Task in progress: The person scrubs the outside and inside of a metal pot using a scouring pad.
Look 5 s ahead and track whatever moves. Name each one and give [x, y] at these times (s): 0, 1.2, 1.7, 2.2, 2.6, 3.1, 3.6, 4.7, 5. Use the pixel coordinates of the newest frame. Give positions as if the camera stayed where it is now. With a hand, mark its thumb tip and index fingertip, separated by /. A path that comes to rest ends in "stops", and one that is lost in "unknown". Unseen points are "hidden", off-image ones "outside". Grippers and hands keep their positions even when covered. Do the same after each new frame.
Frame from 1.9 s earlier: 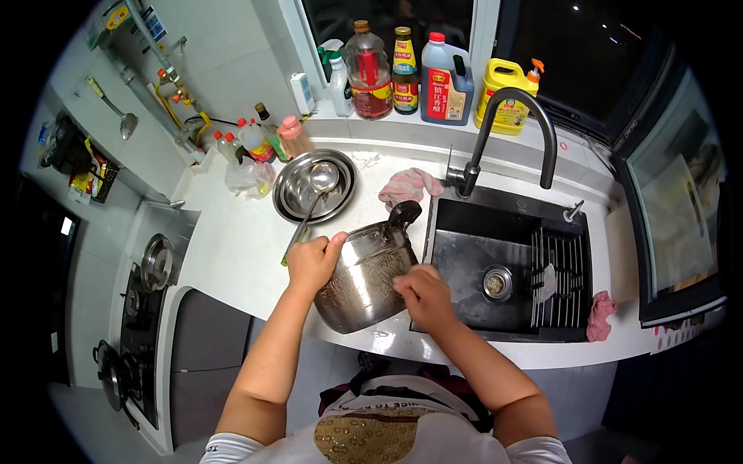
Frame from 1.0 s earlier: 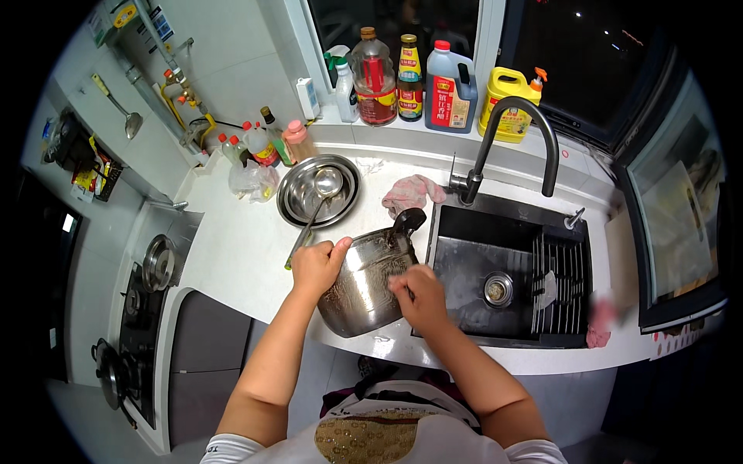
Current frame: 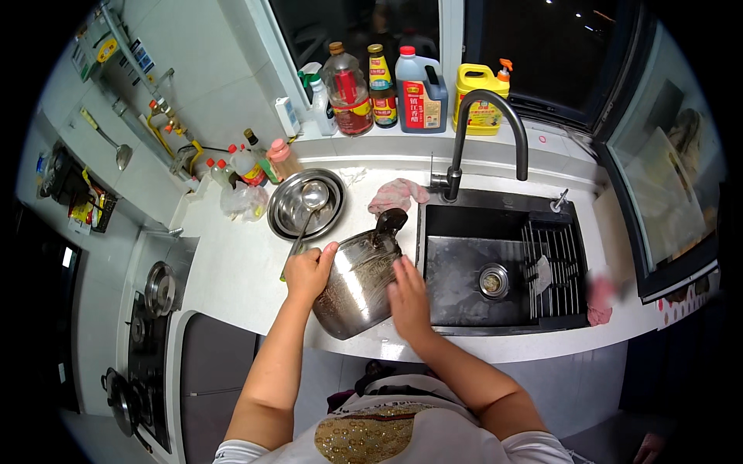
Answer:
steel wool scouring pad: [394, 270] [405, 274] [375, 264] [400, 257] [368, 265] [398, 257] [376, 270] [370, 270] [386, 245]
left hand: [335, 244]/[319, 264] [378, 240]/[344, 248] stops
right hand: [389, 289]/[395, 261] [406, 278]/[403, 269] [387, 271]/[378, 264] [405, 260]/[399, 252] [383, 270]/[376, 265] [401, 260]/[395, 256] [396, 267]/[385, 264] [389, 269]/[376, 265] [393, 252]/[383, 244]

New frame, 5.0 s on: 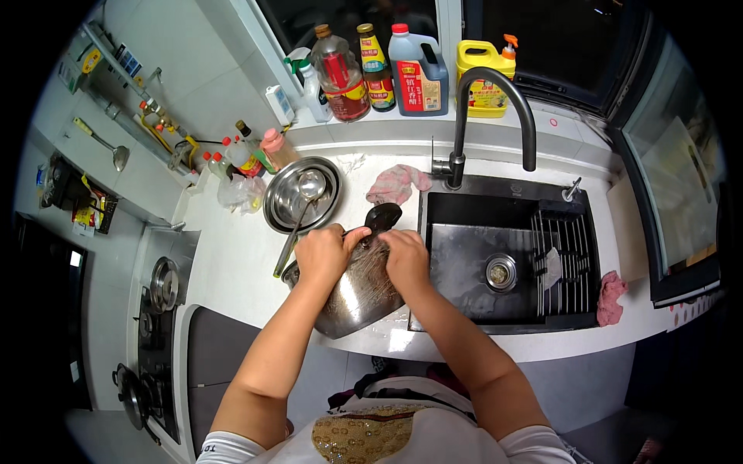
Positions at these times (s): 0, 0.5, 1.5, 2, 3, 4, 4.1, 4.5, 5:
steel wool scouring pad: [380, 240] [374, 241] [378, 240] [380, 239] [373, 241] [375, 236] [361, 243] [369, 236] [376, 248]
left hand: [368, 232]/[335, 245] [362, 225]/[337, 243] [355, 224]/[335, 244] [353, 224]/[335, 243] [348, 223]/[333, 241] [345, 224]/[331, 241] [344, 225]/[331, 241] [344, 224]/[332, 239] [341, 233]/[341, 232]
right hand: [387, 248]/[377, 239] [383, 244]/[374, 238] [386, 247]/[382, 244] [389, 246]/[384, 245] [383, 248]/[377, 244] [381, 250]/[371, 235] [375, 252]/[365, 237] [383, 247]/[372, 232] [386, 257]/[384, 255]

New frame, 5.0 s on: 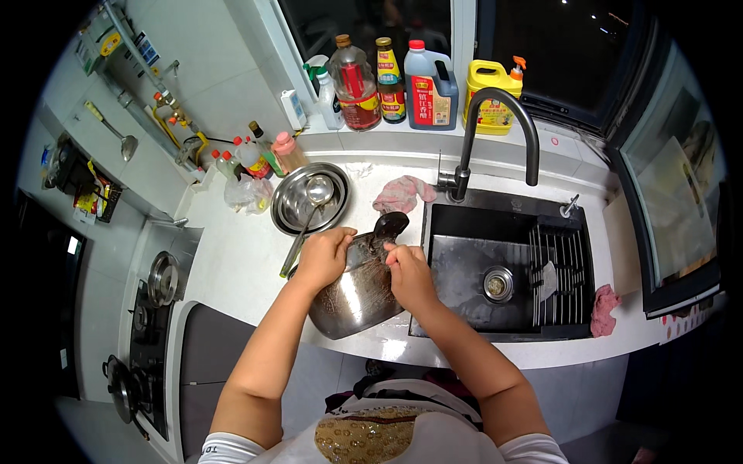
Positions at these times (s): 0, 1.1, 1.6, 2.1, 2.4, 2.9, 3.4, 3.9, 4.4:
steel wool scouring pad: [385, 252] [380, 254] [353, 250] [369, 258] [379, 265] [361, 257] [375, 246] [367, 280] [405, 283]
left hand: [353, 235]/[353, 234] [344, 236]/[338, 243] [343, 237]/[338, 243] [343, 240]/[340, 243] [343, 240]/[340, 242] [344, 240]/[341, 242] [344, 240]/[341, 242] [344, 242]/[341, 245] [348, 239]/[338, 250]
right hand: [395, 262]/[393, 260] [382, 260]/[379, 256] [357, 267]/[351, 254] [370, 266]/[365, 255] [383, 267]/[381, 261] [370, 250]/[370, 247] [377, 242]/[381, 241] [380, 269]/[380, 266] [403, 292]/[399, 278]

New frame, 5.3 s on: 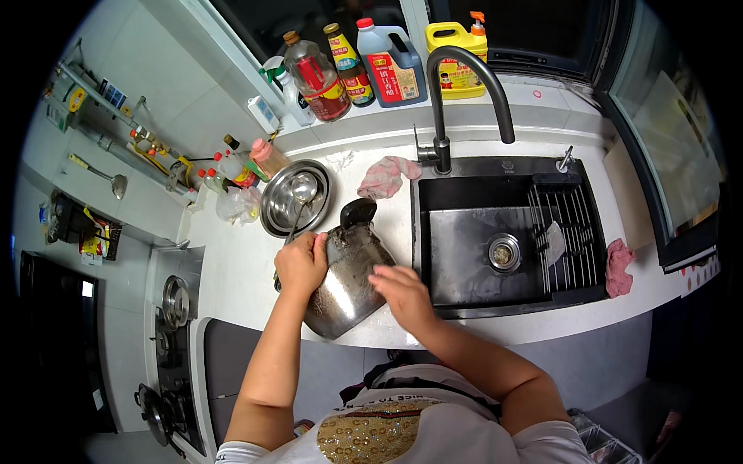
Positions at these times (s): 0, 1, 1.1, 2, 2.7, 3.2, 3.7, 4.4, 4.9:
steel wool scouring pad: [375, 278] [382, 263] [383, 264] [397, 267] [388, 279] [390, 273] [393, 269] [394, 266] [380, 275]
right hand: [385, 280]/[375, 269] [386, 269]/[383, 265] [386, 268]/[383, 264] [395, 272]/[394, 267] [393, 277]/[392, 272] [395, 272]/[394, 267] [395, 269]/[394, 264] [395, 270]/[394, 265] [386, 272]/[385, 268]

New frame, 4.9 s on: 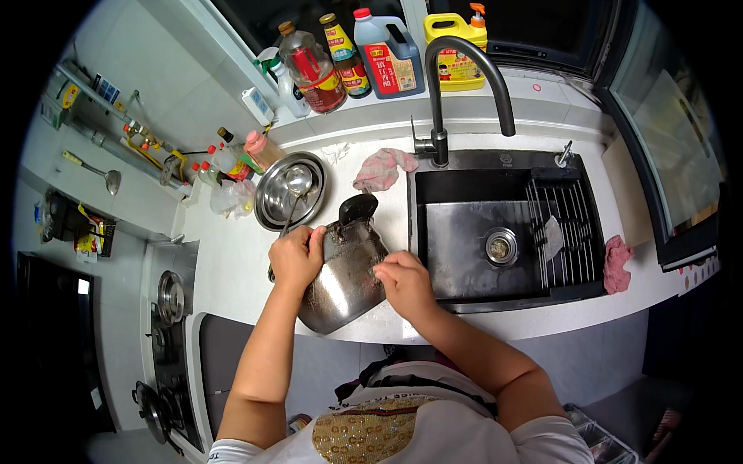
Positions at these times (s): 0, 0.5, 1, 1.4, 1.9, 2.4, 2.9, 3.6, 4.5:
steel wool scouring pad: [376, 270] [379, 264] [380, 250] [372, 260] [369, 263] [365, 269] [350, 269] [336, 258] [336, 258]
right hand: [382, 267]/[381, 263] [383, 263]/[381, 258] [383, 258]/[380, 255] [375, 264]/[371, 261] [375, 269]/[371, 268] [370, 270]/[365, 266] [356, 275]/[350, 271] [344, 271]/[340, 264] [344, 272]/[339, 268]

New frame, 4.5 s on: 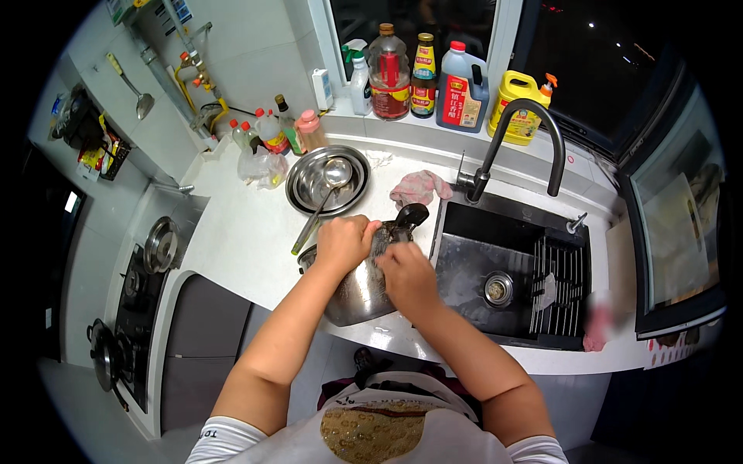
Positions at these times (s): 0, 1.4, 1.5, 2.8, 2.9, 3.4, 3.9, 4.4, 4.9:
steel wool scouring pad: [381, 255] [382, 270] [382, 268] [383, 266] [369, 280] [380, 269] [373, 267] [384, 263] [369, 269]
left hand: [378, 224]/[363, 231] [384, 225]/[370, 231] [384, 224]/[370, 231] [383, 223]/[368, 231] [382, 224]/[366, 232] [381, 223]/[366, 232] [383, 221]/[368, 230] [376, 228]/[368, 226] [361, 226]/[348, 240]
right hand: [384, 270]/[381, 265] [390, 272]/[383, 267] [390, 274]/[383, 269] [387, 279]/[381, 274] [377, 292]/[371, 289] [386, 284]/[380, 277] [383, 280]/[372, 272] [392, 269]/[383, 263] [379, 286]/[369, 277]

